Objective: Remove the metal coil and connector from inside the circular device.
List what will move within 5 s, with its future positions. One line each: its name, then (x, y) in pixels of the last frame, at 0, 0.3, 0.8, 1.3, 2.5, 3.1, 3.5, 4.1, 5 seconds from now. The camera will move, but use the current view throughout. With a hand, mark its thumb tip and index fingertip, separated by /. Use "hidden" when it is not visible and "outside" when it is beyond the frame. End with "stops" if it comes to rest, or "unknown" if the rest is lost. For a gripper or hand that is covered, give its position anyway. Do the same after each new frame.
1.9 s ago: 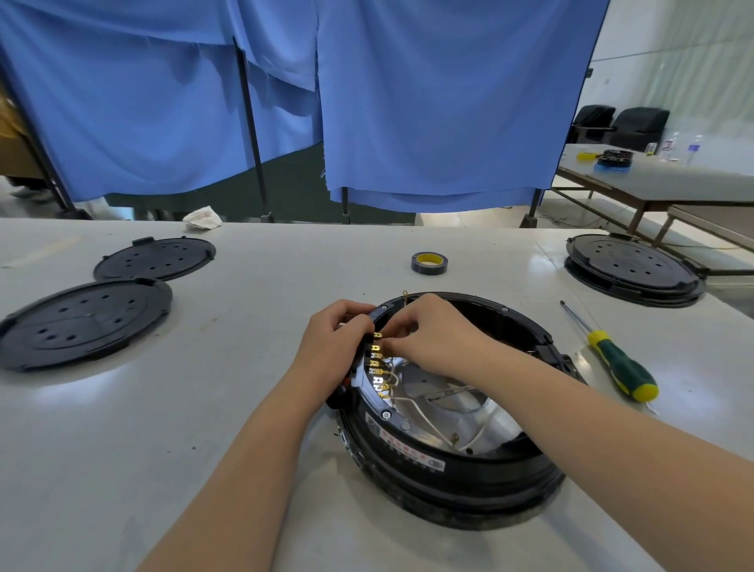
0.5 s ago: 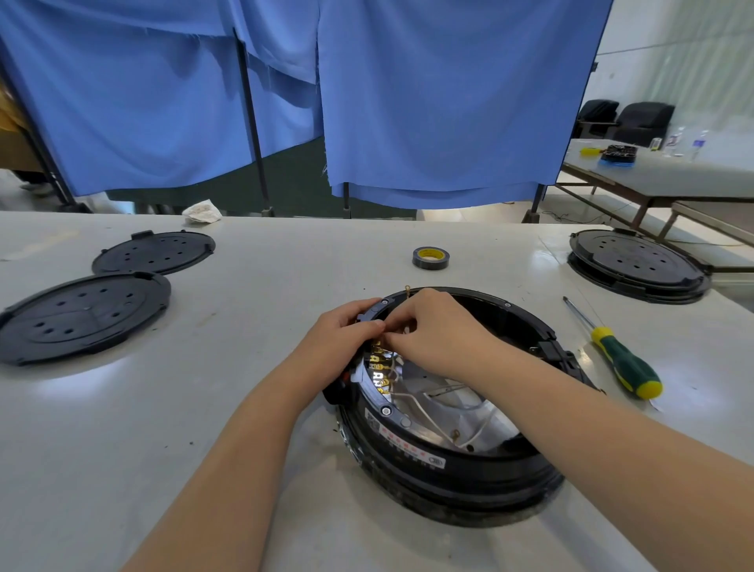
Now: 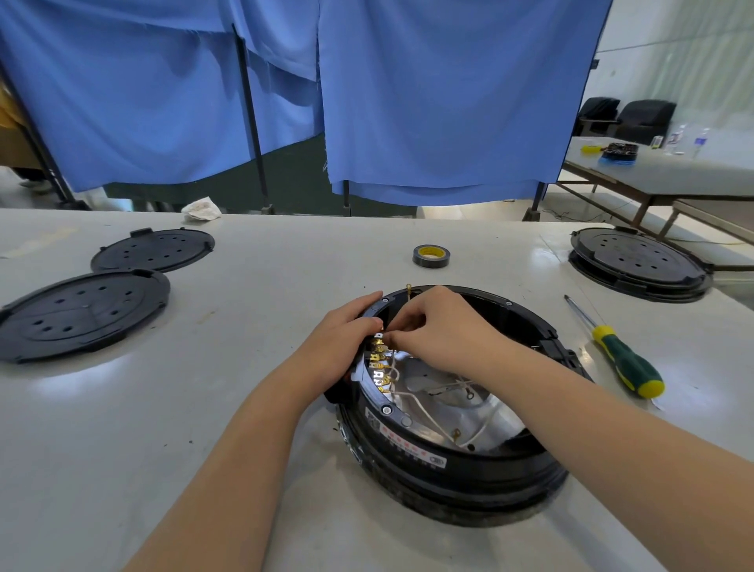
white wire harness with three brass terminals: (390, 359) (391, 359) (393, 366) (390, 367) (392, 369) (391, 379) (391, 379) (393, 379) (392, 388)
right hand: (382, 334)/(380, 339) (382, 333)/(382, 337) (382, 344)/(386, 351) (374, 349)/(372, 357) (376, 347)/(378, 347) (380, 365)/(375, 372) (371, 363)/(376, 373) (377, 365)/(387, 373) (383, 385)/(381, 390)

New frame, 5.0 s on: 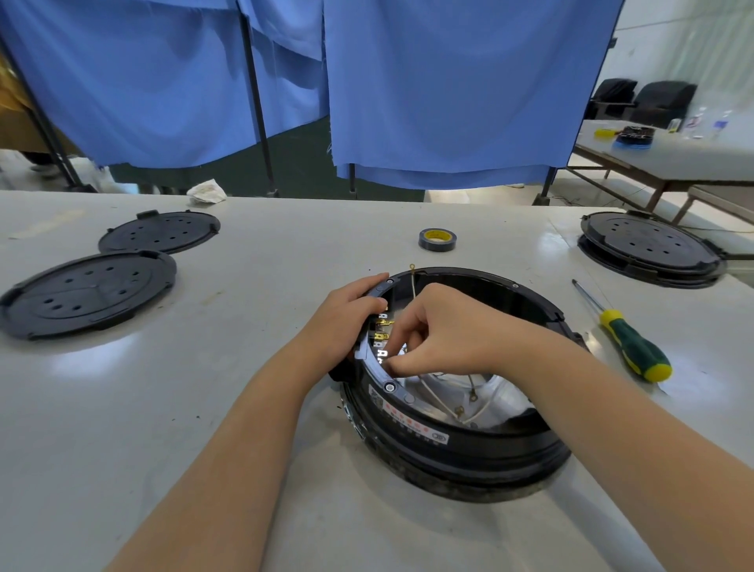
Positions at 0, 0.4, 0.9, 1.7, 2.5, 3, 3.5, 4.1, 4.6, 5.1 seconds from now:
white wire harness with three brass terminals: (396, 367) (395, 371) (398, 327) (528, 230) (561, 309) (563, 303) stops
right hand: (387, 364)/(384, 369) (388, 363)/(397, 367) (382, 316)/(397, 327) (574, 231)/(565, 236) (558, 281)/(554, 285) (399, 308)/(397, 315) (387, 323)/(391, 334) (388, 324)/(394, 322) (385, 342)/(382, 342) (389, 338)/(391, 338)

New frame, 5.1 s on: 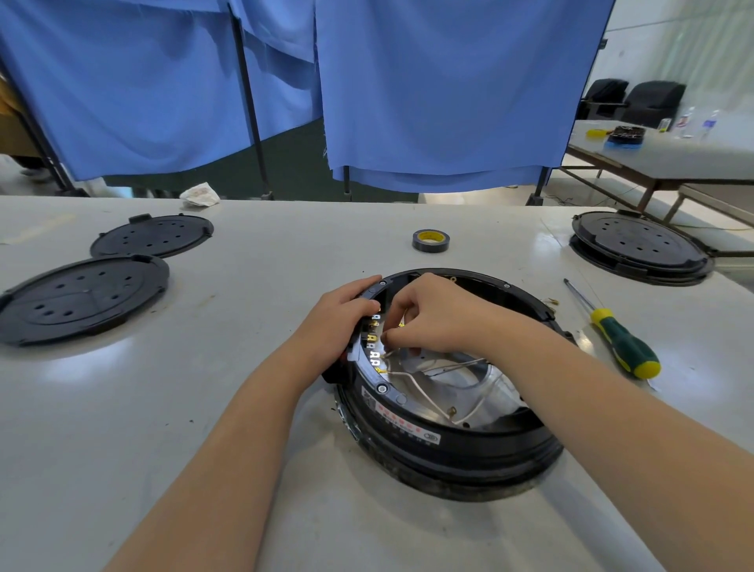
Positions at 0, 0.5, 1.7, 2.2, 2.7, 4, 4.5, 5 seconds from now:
white wire harness with four brass terminals: (419, 388) (418, 388) (417, 393) (418, 392) (428, 395) (449, 389) (436, 383) (450, 297)
left hand: (373, 305)/(385, 277) (374, 304)/(387, 276) (373, 306)/(386, 277) (373, 306)/(386, 278) (373, 308)/(393, 279) (375, 307)/(398, 280) stops
right hand: (383, 339)/(384, 339) (384, 352)/(382, 360) (395, 356)/(399, 366) (380, 347)/(388, 348) (374, 372)/(387, 379) (398, 366)/(415, 371) (390, 356)/(407, 363) (397, 275)/(402, 291)

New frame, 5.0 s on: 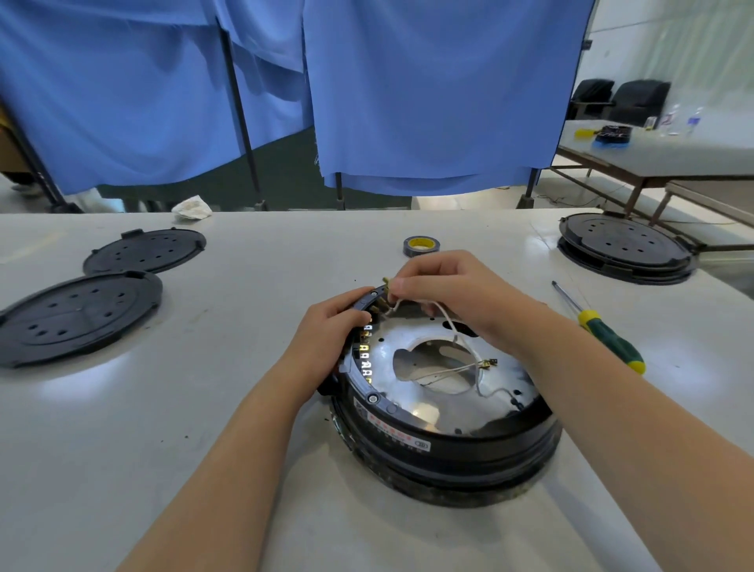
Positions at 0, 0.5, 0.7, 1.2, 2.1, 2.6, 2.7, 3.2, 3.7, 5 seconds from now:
white wire harness with four brass terminals: (436, 307) (454, 269) (489, 240) (564, 226) (515, 295) hidden hidden hidden hidden hidden
left hand: (366, 318)/(391, 288) (366, 316)/(387, 288) (367, 315)/(386, 289) (366, 319)/(384, 290) (364, 321)/(382, 291) (363, 319)/(385, 290) (364, 319)/(384, 291) (461, 303)/(475, 295) (538, 316)/(514, 356) (532, 315)/(517, 359)
right hand: (385, 287)/(389, 303) (412, 235)/(409, 248) (455, 197)/(449, 206) (539, 150)/(531, 153) (491, 306)/(490, 307) (504, 276)/(508, 290) (496, 294)/(511, 290) (557, 281)/(507, 293) (577, 272)/(499, 293) (567, 278)/(499, 295)

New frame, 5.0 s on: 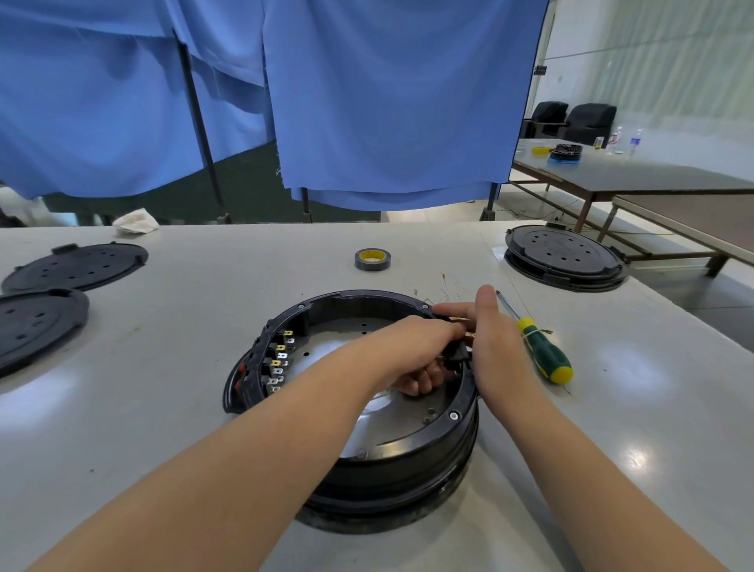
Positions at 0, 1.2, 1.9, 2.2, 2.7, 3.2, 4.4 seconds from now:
black power socket connector: (455, 350) hidden (458, 345) (457, 347) (448, 290) (453, 302) (494, 329)
left hand: (465, 325)/(449, 369) (472, 347)/(454, 360) (456, 327)/(455, 362) (454, 324)/(451, 359) (451, 288)/(455, 326) (451, 284)/(444, 318) (298, 303)/(310, 305)
right hand: (492, 287)/(433, 306) (493, 285)/(433, 308) (497, 279)/(438, 308) (490, 288)/(436, 311) (485, 289)/(438, 327) (476, 278)/(441, 302) (493, 331)/(490, 321)

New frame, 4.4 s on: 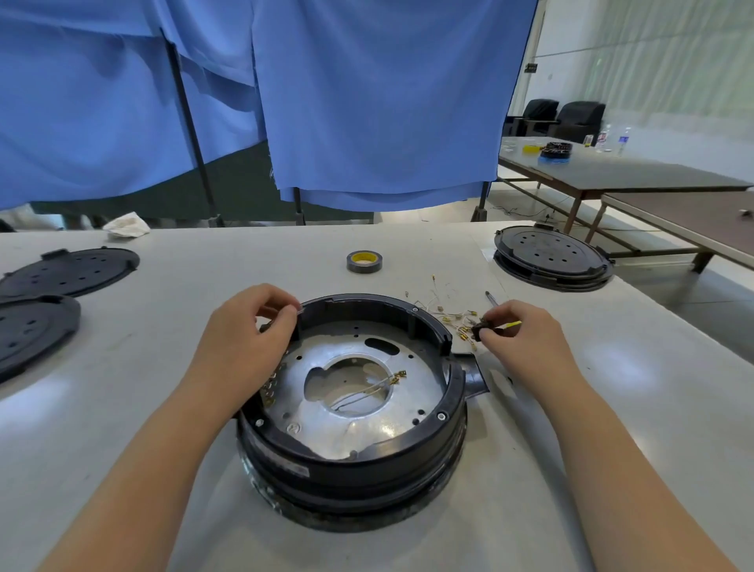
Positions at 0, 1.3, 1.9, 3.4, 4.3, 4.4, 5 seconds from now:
short white wire with brass terminals: (368, 390) hidden (370, 390) (469, 294) hidden hidden hidden
left hand: (290, 308)/(302, 311) (273, 327)/(280, 314) (294, 343)/(292, 316) (292, 345)/(297, 328) stops
right hand: (481, 332)/(478, 323) (280, 361)/(292, 362) (366, 365)/(351, 366) (473, 305)/(478, 307) (344, 372)/(343, 366) (352, 390)/(352, 388) (353, 398)/(362, 388)

